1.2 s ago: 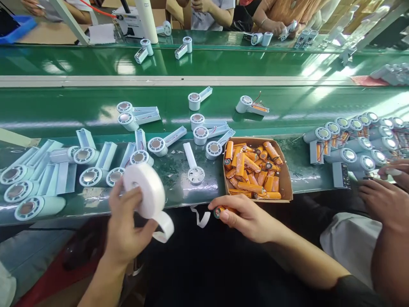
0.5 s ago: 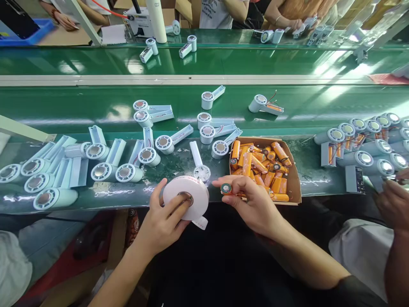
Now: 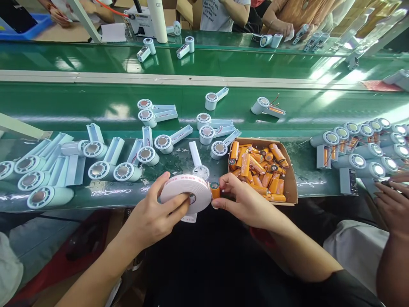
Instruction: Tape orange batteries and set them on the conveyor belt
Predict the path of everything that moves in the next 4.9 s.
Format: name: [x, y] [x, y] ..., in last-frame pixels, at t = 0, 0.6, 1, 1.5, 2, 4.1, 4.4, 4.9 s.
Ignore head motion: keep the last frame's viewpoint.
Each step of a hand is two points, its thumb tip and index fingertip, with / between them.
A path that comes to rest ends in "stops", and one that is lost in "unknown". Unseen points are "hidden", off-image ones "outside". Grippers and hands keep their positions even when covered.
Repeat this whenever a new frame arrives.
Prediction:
white tape roll: [186, 194] [152, 193] [163, 186] [163, 186] hidden [173, 179] [185, 183] [202, 193]
orange battery: [215, 191] [376, 115] [290, 116] [254, 102] [237, 112] [275, 110] stops
orange battery: hidden hidden hidden hidden hidden [273, 148] [304, 147] [238, 180]
light blue fan housing: [215, 99] [215, 99] [215, 99] [227, 118] [230, 113] [266, 105] stops
left hand: [175, 203]/[190, 204] [163, 208]/[160, 200] [228, 103]/[224, 97] [226, 112]/[227, 114] [234, 106]/[234, 108] [169, 194]/[180, 198] [174, 195]/[186, 189] [188, 201]/[203, 198]
right hand: [212, 200]/[220, 191] [361, 123]/[374, 97] [289, 122]/[291, 110] [253, 104]/[251, 94] [235, 120]/[233, 114] [274, 150]/[274, 147] [300, 146]/[295, 132] [235, 189]/[236, 176]

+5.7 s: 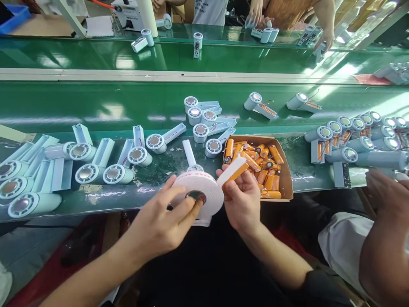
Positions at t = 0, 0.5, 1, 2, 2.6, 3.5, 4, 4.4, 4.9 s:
white tape roll: [197, 194] [151, 192] [166, 168] [166, 168] [166, 168] [155, 192] [191, 201] [188, 191] [188, 184]
orange battery: [234, 171] [379, 99] [291, 107] [236, 101] [249, 99] [273, 96] stops
orange battery: hidden hidden hidden hidden hidden [263, 157] [231, 185] [217, 191] [232, 173]
light blue fan housing: [197, 104] [197, 104] [215, 98] [231, 94] [237, 94] [252, 97] stops
left hand: [186, 204]/[204, 203] [153, 208]/[155, 195] [209, 103]/[205, 107] [225, 102]/[225, 103] [231, 94]/[232, 87] [154, 207]/[161, 196] [180, 210]/[192, 206] [176, 201]/[197, 198] [201, 195]/[197, 183]
right hand: [225, 180]/[222, 166] [371, 101]/outside [293, 108]/[294, 99] [235, 107]/[231, 107] [234, 100]/[236, 103] [269, 160]/[275, 149] [218, 191]/[235, 193] [214, 198]/[211, 167] [224, 178]/[244, 168]

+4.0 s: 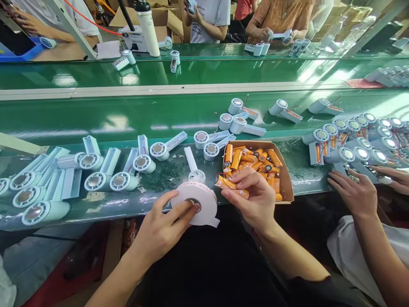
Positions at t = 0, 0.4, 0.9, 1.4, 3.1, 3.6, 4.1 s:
white tape roll: [194, 204] [191, 193] [191, 187] [188, 175] [175, 174] stops
orange battery: [231, 187] [218, 194] [232, 176] [226, 182] [231, 105] [218, 116] [217, 115]
light blue fan housing: [230, 120] [230, 120] [230, 120] [230, 120] hidden [213, 111] [212, 111]
left hand: [184, 214]/[195, 209] [180, 205]/[199, 201] [204, 199]/[199, 186] [201, 190]/[196, 173] unknown
right hand: [219, 193]/[235, 195] [215, 200]/[212, 171] [224, 180]/[242, 171] [216, 187]/[235, 181] [230, 106]/[230, 99] [218, 119]/[213, 116] [212, 124]/[215, 121]

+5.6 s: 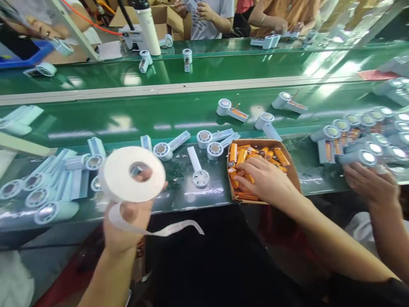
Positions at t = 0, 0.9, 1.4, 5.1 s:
white tape roll: [133, 174] [209, 197] [211, 200] hidden
orange battery: [242, 174] [248, 178] [240, 187] [328, 172]
left hand: [127, 206]/[139, 179] [201, 211]/[213, 204] [193, 208]/[210, 208] unknown
right hand: [235, 180]/[235, 175] [243, 183]/[247, 178] [235, 190]/[228, 182] [362, 185]/[326, 157]

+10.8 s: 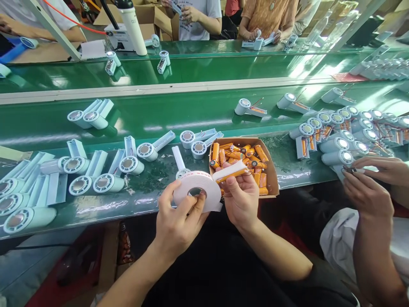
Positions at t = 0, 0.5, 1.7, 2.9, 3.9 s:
white tape roll: [197, 192] [141, 193] [145, 192] stops
orange battery: [231, 173] [286, 149] [218, 109] [227, 111] [224, 112]
light blue fan housing: [194, 137] [194, 137] [206, 123] [216, 121] [216, 112]
left hand: [203, 205]/[209, 197] [148, 190]/[148, 176] [193, 120]/[199, 125] [209, 119]/[210, 121] [170, 158]/[172, 156]
right hand: [225, 174]/[223, 166] [287, 148]/[302, 135] [215, 113]/[214, 103] [224, 114]/[223, 109] [219, 113]/[223, 112]

